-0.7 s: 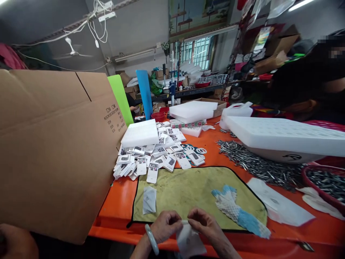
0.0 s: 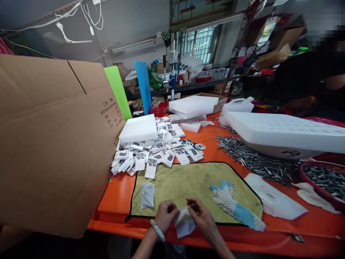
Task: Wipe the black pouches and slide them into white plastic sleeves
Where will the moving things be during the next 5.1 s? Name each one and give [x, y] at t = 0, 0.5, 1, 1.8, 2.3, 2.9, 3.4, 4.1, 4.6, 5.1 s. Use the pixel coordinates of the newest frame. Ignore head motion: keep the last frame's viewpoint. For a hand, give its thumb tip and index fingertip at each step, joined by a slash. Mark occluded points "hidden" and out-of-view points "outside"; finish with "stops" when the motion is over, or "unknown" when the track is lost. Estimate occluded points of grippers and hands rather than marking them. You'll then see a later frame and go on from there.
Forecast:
small white retail box: [194, 153] [194, 153] [194, 153] [194, 153] [194, 153] [194, 153] [192, 152] [183, 151] [176, 151] [176, 151]
left hand: [179, 211]/[176, 212] [177, 209]/[173, 210] [178, 208]/[172, 210] [178, 207]/[173, 210] stops
right hand: [188, 206]/[187, 202] [191, 202]/[191, 200] [192, 202]/[191, 201] [192, 202]/[191, 201] [192, 202]/[191, 201] [199, 176]/[198, 174] [192, 157]/[197, 152] [182, 153]/[183, 150] [196, 196]/[192, 193] [195, 198]/[191, 196]

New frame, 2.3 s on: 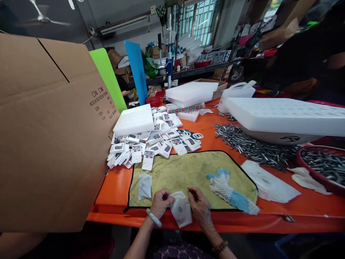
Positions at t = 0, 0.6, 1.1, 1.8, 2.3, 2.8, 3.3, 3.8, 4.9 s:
bundle of white plastic sleeves: [270, 183] [270, 183] [270, 183] [270, 183] [270, 183] [270, 183] [270, 183] [270, 183] [220, 161]
small white retail box: [191, 143] [191, 143] [189, 142] [180, 142] [173, 142] stops
right hand: [189, 191]/[188, 190] [196, 166]/[195, 164] [189, 147]/[195, 142] [179, 144]/[181, 140] [193, 185]/[189, 183] [192, 187]/[188, 185] [192, 186]/[187, 184] [233, 171]/[231, 165] [230, 154]/[227, 153]

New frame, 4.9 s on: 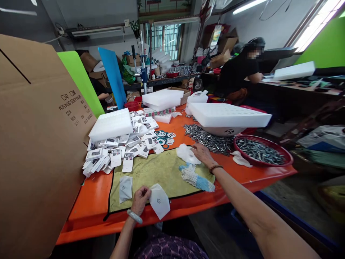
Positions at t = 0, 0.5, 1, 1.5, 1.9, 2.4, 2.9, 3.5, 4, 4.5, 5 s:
blue and white work glove: [195, 178] [193, 175] [198, 177] [212, 185] [216, 187] [221, 189] [219, 186] [216, 182] [166, 161] [154, 161] [157, 163]
right hand: [194, 148]/[192, 147] [186, 175]/[184, 173] [199, 164]/[199, 173] [215, 184]/[211, 182] unknown

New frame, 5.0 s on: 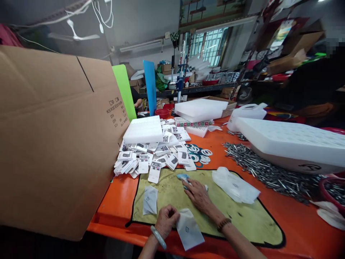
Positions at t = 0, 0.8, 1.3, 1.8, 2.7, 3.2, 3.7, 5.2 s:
blue and white work glove: [189, 183] [215, 197] [215, 197] [216, 199] [222, 211] [222, 211] [222, 211] [215, 200]
white plastic sleeve: [189, 229] [188, 220] [189, 225] [190, 228] [196, 254] outside [185, 252] [187, 229]
left hand: [181, 214]/[176, 218] [181, 214]/[175, 216] [182, 216]/[176, 217] [182, 213]/[177, 216] [197, 234]/[189, 233] [189, 230]/[179, 233] [180, 229]/[176, 232] [182, 213]/[178, 213]
right hand: [186, 188]/[182, 183] [212, 207]/[210, 198] [213, 207]/[210, 198] [214, 201]/[216, 190] [200, 228]/[197, 221] [191, 230]/[191, 227] [197, 225]/[198, 224] [212, 204]/[212, 196]

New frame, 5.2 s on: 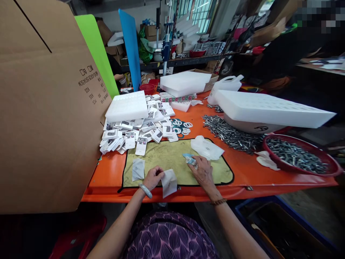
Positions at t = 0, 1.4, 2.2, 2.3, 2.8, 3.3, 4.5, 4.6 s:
blue and white work glove: [191, 160] [180, 163] stops
white plastic sleeve: [169, 183] [184, 173] stops
greyish-white plastic sleeve: [138, 170] [137, 170] [141, 178] [140, 178] [141, 180] [145, 184] [134, 170] [134, 170]
left hand: [165, 174]/[163, 175] [131, 172]/[131, 169] [140, 175]/[140, 176] [140, 174]/[138, 177] [139, 175]/[141, 176] [143, 178]/[145, 177] [133, 164]/[131, 166] [131, 164]/[131, 165]
right hand: [189, 163]/[190, 158] [138, 161]/[139, 161] [148, 157]/[150, 159] [147, 163]/[150, 165] [148, 179]/[149, 183] [146, 175]/[145, 178] [158, 169]/[161, 173] [157, 169]/[160, 174]

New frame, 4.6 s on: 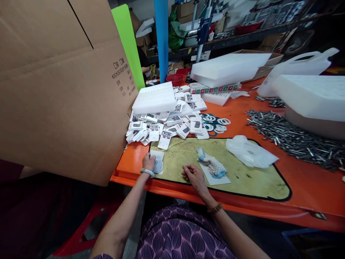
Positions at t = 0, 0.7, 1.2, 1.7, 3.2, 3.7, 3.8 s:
left hand: [155, 156]/[154, 157] [150, 153]/[148, 150] [135, 160]/[135, 159] [134, 155]/[136, 159] [134, 155]/[135, 160] [135, 164]/[136, 165] [138, 167]/[138, 168]
right hand: [183, 165]/[184, 171] [183, 166]/[184, 171] [183, 167]/[184, 171] [184, 167]/[183, 172] [183, 167]/[183, 172] [171, 158]/[171, 160] [162, 155]/[163, 154]

